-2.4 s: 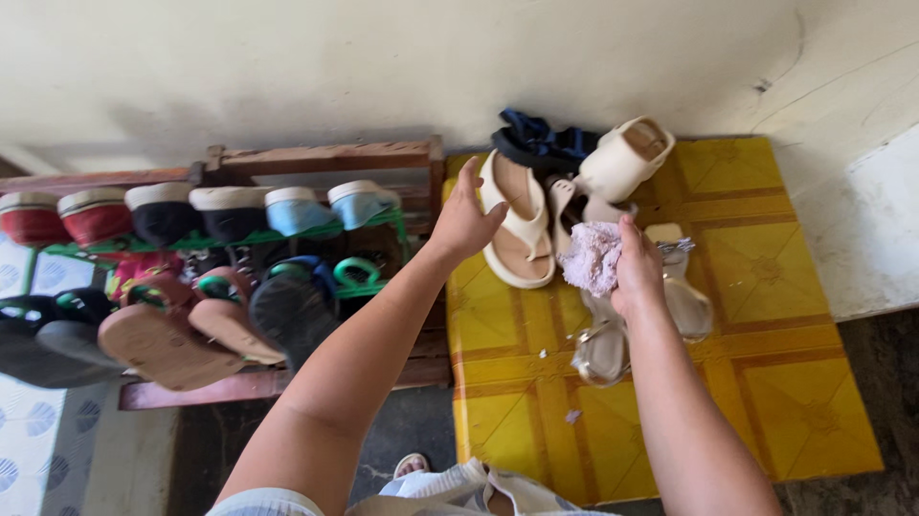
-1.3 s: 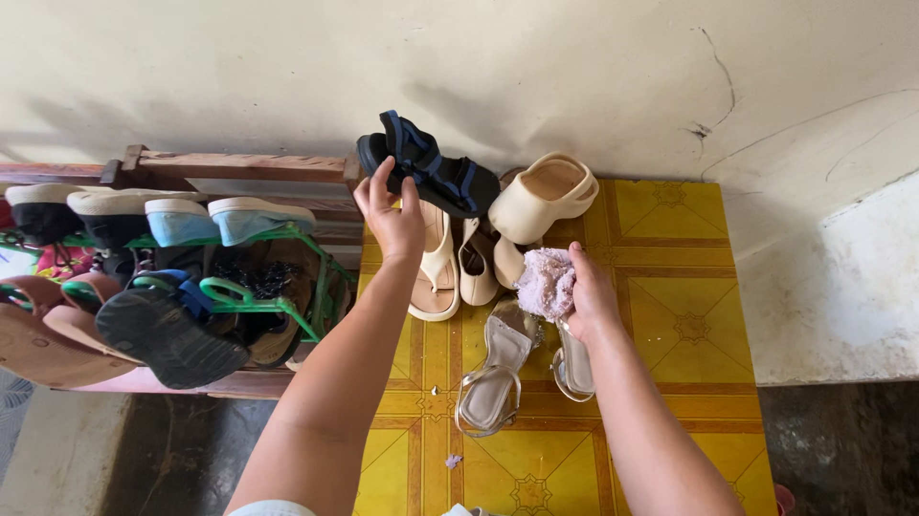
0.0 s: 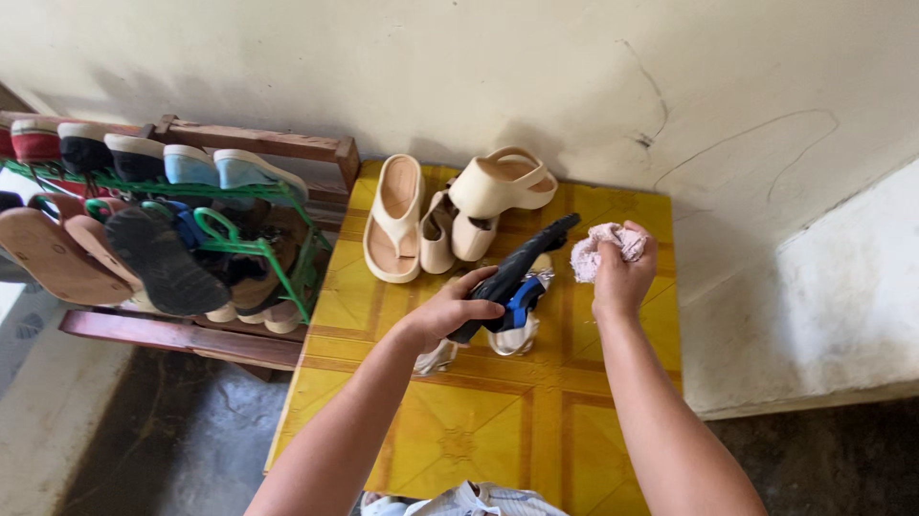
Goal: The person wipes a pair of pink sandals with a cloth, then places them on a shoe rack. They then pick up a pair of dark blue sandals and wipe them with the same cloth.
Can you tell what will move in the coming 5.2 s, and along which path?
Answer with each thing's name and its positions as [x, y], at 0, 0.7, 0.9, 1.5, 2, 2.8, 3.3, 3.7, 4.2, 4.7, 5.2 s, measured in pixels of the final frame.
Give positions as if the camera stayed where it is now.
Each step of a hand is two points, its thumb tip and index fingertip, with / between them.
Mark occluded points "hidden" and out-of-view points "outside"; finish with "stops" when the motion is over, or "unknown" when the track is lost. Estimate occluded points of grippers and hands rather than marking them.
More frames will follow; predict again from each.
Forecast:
black sandal with blue straps: [514, 280] [634, 269] [648, 265] [640, 264] [581, 286] [574, 280] [561, 281] [601, 260] [601, 276] [585, 292] [596, 284]
pale pink cloth: [603, 249] [657, 192] [680, 195] [595, 267] [604, 271] [607, 278] [579, 274] [634, 282] [618, 202] [590, 219] [598, 209]
left hand: [498, 312]/[497, 271] [610, 318]/[595, 268] [607, 330]/[603, 266] [572, 284]/[570, 274] [533, 300]/[543, 279] [520, 304]/[527, 283] [516, 304]/[521, 281] [541, 287]/[536, 277] [584, 288]/[582, 256] [568, 271]/[560, 238] [566, 260]/[552, 225]
right hand: [604, 238]/[625, 219] [641, 188]/[651, 187] [686, 170]/[677, 170] [576, 264]/[590, 252] [585, 267]/[591, 270] [590, 267]/[600, 277] [569, 267]/[575, 269] [656, 238]/[632, 234] [604, 203]/[610, 182] [576, 215]/[586, 197] [592, 220]/[596, 190]

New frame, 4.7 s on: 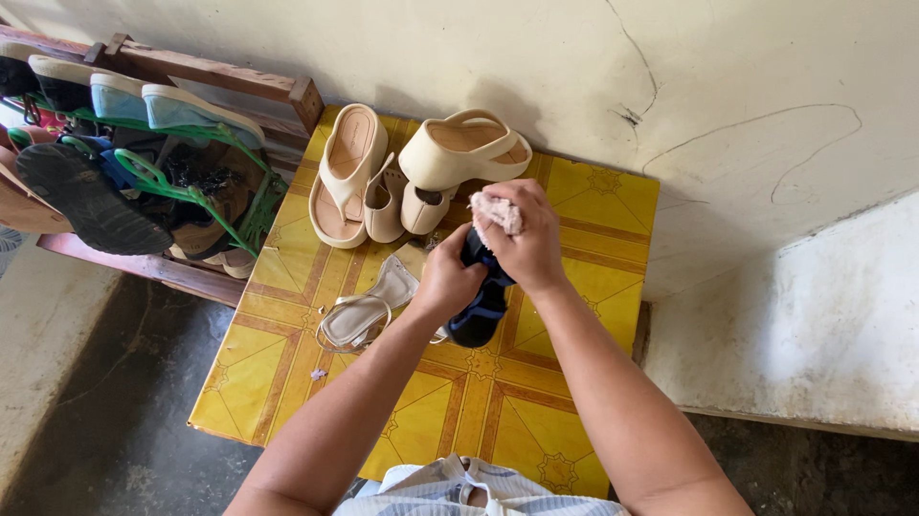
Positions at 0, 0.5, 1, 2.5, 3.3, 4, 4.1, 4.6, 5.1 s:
black sandal with blue straps: [481, 294] [486, 288] [478, 289] [455, 239] [457, 244] [475, 271] [459, 261] [475, 275] [479, 283]
pale pink cloth: [495, 214] [516, 202] [484, 219] [494, 243] [496, 249] [467, 219] [453, 266] [464, 230] [460, 222]
left hand: [481, 265]/[480, 228] [471, 255]/[470, 212] [446, 212]/[470, 203] [390, 186]/[450, 174] [377, 173]/[448, 172] [406, 182]/[465, 193] [388, 180]/[449, 188] [410, 181]/[467, 198] [416, 193]/[468, 205]
right hand: [481, 206]/[493, 188] [507, 214]/[517, 180] [484, 227]/[487, 209] [469, 245]/[471, 234] [485, 246]/[493, 234] [464, 238]/[454, 228] [463, 265]/[451, 260] [466, 257]/[459, 250] [474, 255]/[460, 245]

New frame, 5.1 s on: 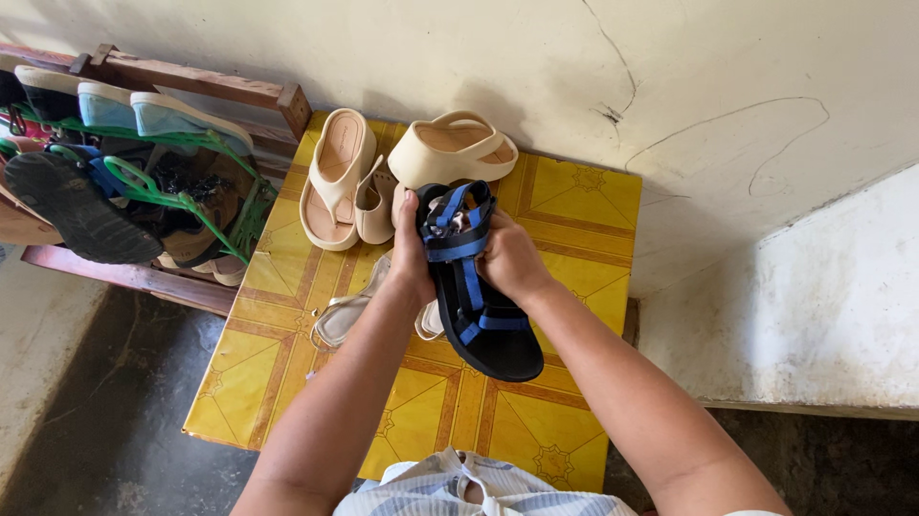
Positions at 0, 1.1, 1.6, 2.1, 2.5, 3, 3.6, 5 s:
black sandal with blue straps: [471, 280] [401, 203] [410, 197] [411, 188] [404, 179] [397, 182] [370, 187] [360, 183]
pale pink cloth: [451, 219] [496, 256] [473, 257] [480, 249] [458, 265] [452, 281] [450, 264] [422, 279]
left hand: [406, 192]/[458, 203] [406, 213]/[426, 202] [425, 221]/[426, 198] [420, 206]/[425, 188] [409, 192]/[430, 190] [391, 187]/[421, 189] [361, 186]/[396, 184] [362, 192]/[386, 182]
right hand: [466, 251]/[451, 242] [487, 268]/[494, 257] [466, 273]/[464, 247] [477, 271]/[471, 256] [465, 277]/[446, 255] [456, 287]/[445, 276] [459, 271]/[449, 259] [438, 289]/[414, 267]

